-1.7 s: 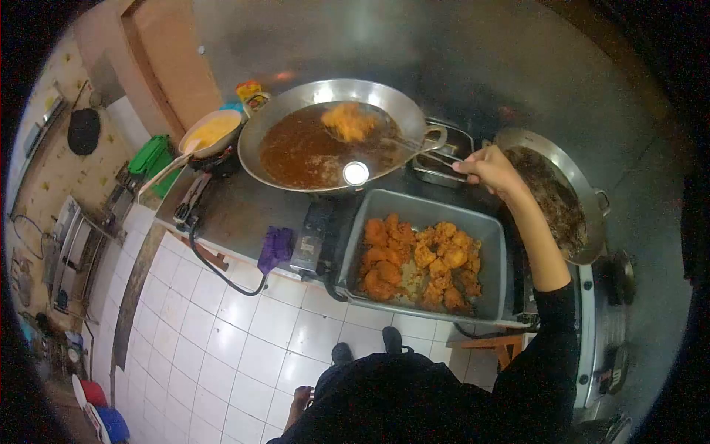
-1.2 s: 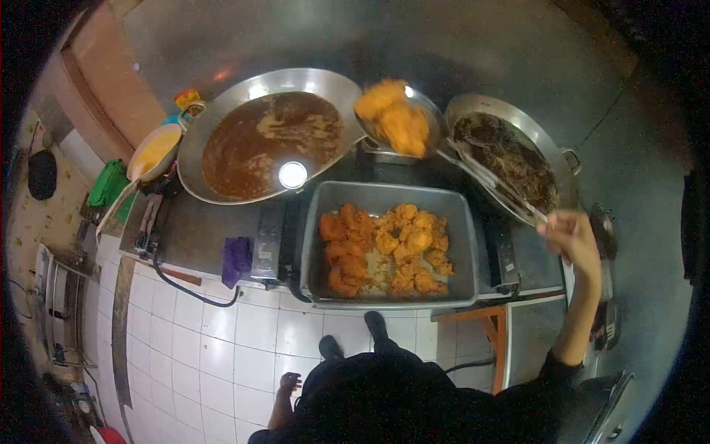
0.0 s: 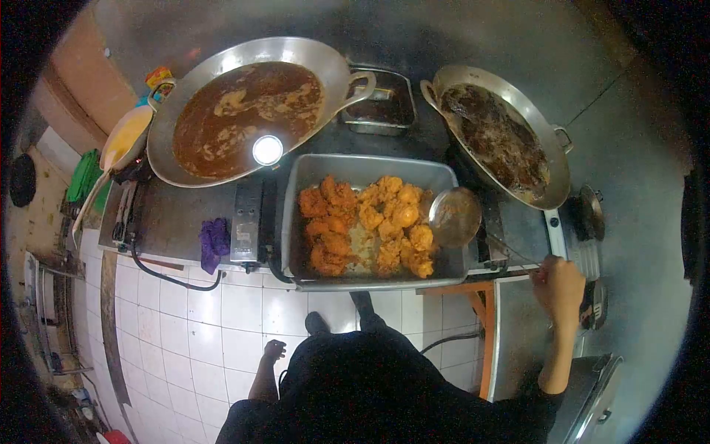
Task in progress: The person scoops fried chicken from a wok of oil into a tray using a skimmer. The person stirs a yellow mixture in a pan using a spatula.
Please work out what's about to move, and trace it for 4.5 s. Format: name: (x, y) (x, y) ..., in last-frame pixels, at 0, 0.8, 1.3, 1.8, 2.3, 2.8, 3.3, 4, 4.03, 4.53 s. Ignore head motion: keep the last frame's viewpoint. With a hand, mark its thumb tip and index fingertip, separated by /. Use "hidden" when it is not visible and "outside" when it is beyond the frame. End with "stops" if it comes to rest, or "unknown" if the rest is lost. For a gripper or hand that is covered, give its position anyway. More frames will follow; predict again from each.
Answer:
long-handled metal mesh skimmer: (477, 229) (335, 56) (285, 81) (244, 95) (207, 90) (233, 64) (214, 19) (234, 31) (232, 27) (277, 89)
single fried chicken piece: hidden hidden hidden (236, 89) (204, 81) (222, 64) (204, 13) (215, 28) (215, 21) (253, 80)
left hand: (282, 345)/(285, 345) (284, 347)/(285, 349) (302, 383)/(304, 383) (304, 378)/(308, 378) (309, 379)/(312, 379) (301, 371)/(302, 369) (301, 372)/(303, 374) (299, 373)/(303, 375) (300, 373)/(303, 375) (295, 363)/(297, 364)
right hand: (539, 274)/(549, 275) (451, 88)/(473, 74) (319, 56)/(321, 47) (275, 86)/(286, 83) (255, 85)/(264, 86) (306, 59)/(324, 62) (322, 21)/(350, 30) (344, 50)/(363, 58) (345, 49)/(364, 57) (387, 92)/(400, 97)

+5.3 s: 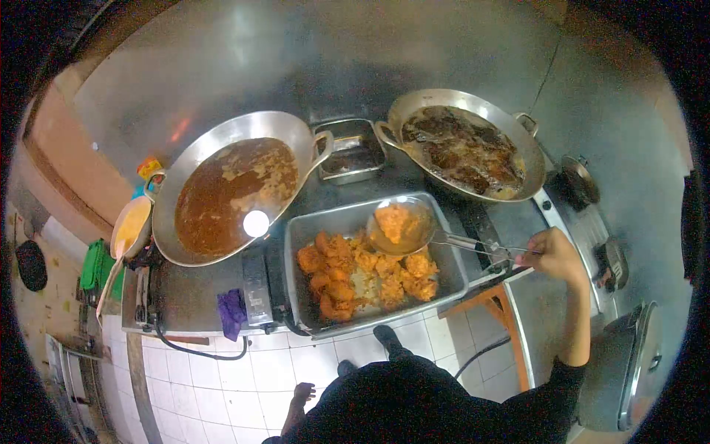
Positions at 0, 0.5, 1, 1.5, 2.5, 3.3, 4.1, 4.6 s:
long-handled metal mesh skimmer: (438, 236) (463, 236) (472, 244) (307, 132) (237, 176) (201, 161) (264, 168) (235, 148)
single fried chicken piece: (394, 222) (411, 233) stops
left hand: (313, 386)/(315, 385) (317, 382)/(321, 383) (317, 386)/(320, 387) (314, 390)/(317, 390) (340, 417)/(344, 416) (341, 418)/(346, 417) (334, 415)/(337, 414) (341, 415)/(345, 414)
right hand: (523, 260)/(534, 260) (522, 265)/(531, 264) (544, 289)/(554, 290) (401, 153)/(417, 147) (269, 150)/(278, 143) (234, 155)/(246, 151) (305, 136)/(321, 127) (266, 125)/(275, 117)

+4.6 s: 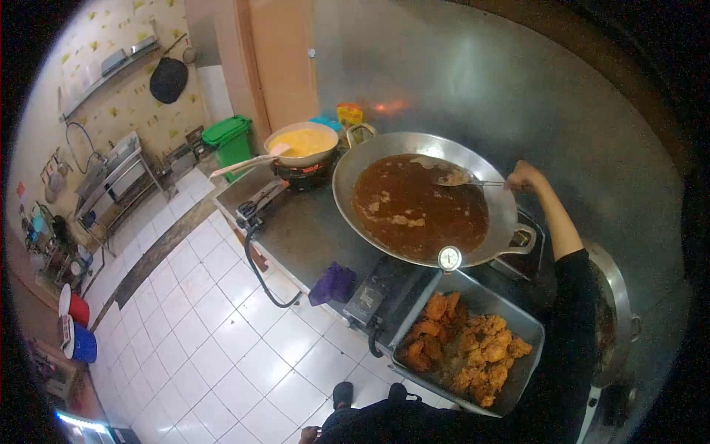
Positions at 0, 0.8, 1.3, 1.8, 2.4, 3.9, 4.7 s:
long-handled metal mesh skimmer: (468, 181) (409, 169) (494, 219) (448, 236) (410, 212) (435, 210) (412, 175)
right hand: (504, 187)/(514, 188) (470, 185)/(482, 185) (552, 236)/(563, 227) (519, 246)/(528, 236) (457, 224)/(472, 224) (481, 227)/(494, 223) (460, 206)/(476, 212)

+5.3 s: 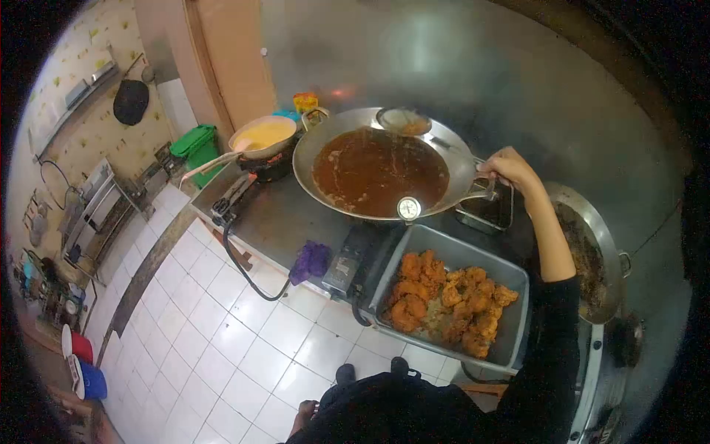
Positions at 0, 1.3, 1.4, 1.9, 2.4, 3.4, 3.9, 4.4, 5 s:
long-handled metal mesh skimmer: (429, 137) (482, 214) (477, 215) (437, 217) hidden hidden hidden hidden hidden
pale long-handled spatula: (223, 155) (223, 155) (223, 155) (223, 155) (223, 155) (239, 138) (227, 143) (252, 137) (236, 133)
left hand: (316, 402)/(319, 403) (314, 401)/(317, 401) (317, 409)/(318, 409) (276, 423)/(279, 424) (219, 341)/(221, 343) (209, 159)/(215, 170) (225, 161)/(220, 165) stops
right hand: (483, 170)/(491, 175) (498, 232)/(501, 232) (491, 237)/(496, 235) (383, 282)/(380, 284) (189, 174)/(191, 168) (225, 124)/(232, 124) (211, 140)/(217, 142) (235, 135)/(241, 135) (220, 125)/(224, 126)

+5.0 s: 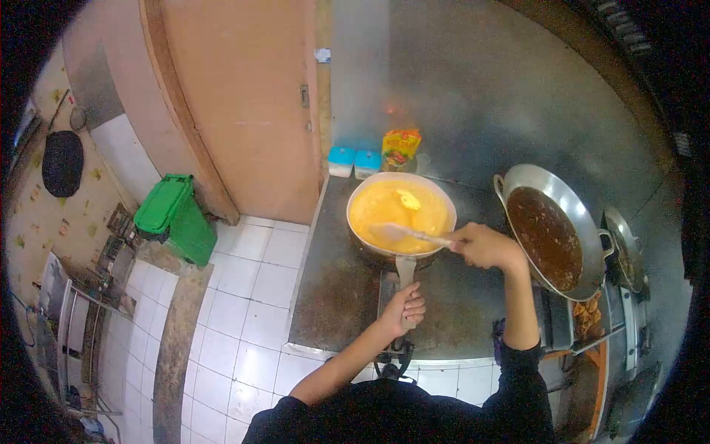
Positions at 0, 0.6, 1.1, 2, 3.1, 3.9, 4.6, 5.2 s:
pale long-handled spatula: (422, 235) (384, 231) (389, 210) (435, 250) (416, 232) (430, 189) (439, 236) (437, 210)
right hand: (458, 245)/(446, 241) (402, 248)/(401, 245) (403, 234)/(405, 232) (455, 248)/(458, 242) (426, 241)/(431, 236) (454, 192)/(459, 186) (454, 239)/(459, 233) (445, 207)/(453, 200)

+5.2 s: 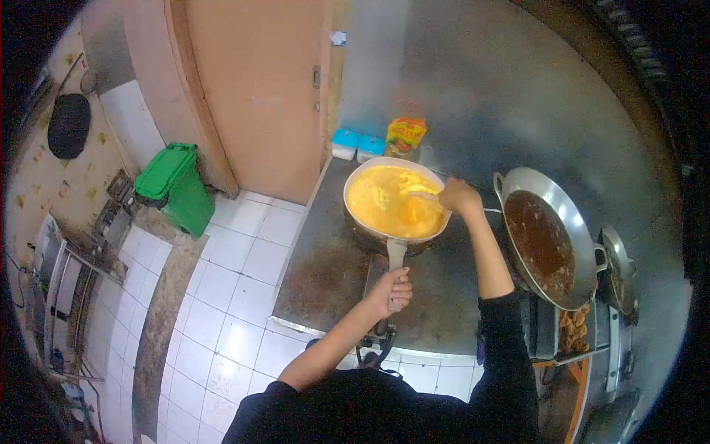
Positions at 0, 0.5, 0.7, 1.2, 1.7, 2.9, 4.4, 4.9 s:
pale long-handled spatula: (434, 199) (442, 184) (442, 220) (408, 221) (401, 194) (382, 201) (388, 214) (390, 193)
right hand: (441, 195)/(450, 190) (460, 188)/(464, 183) (463, 214)/(468, 207) (418, 223)/(426, 216) (412, 194)/(418, 191) (392, 197)/(401, 192) (408, 228)/(404, 226) (397, 211)/(398, 210)

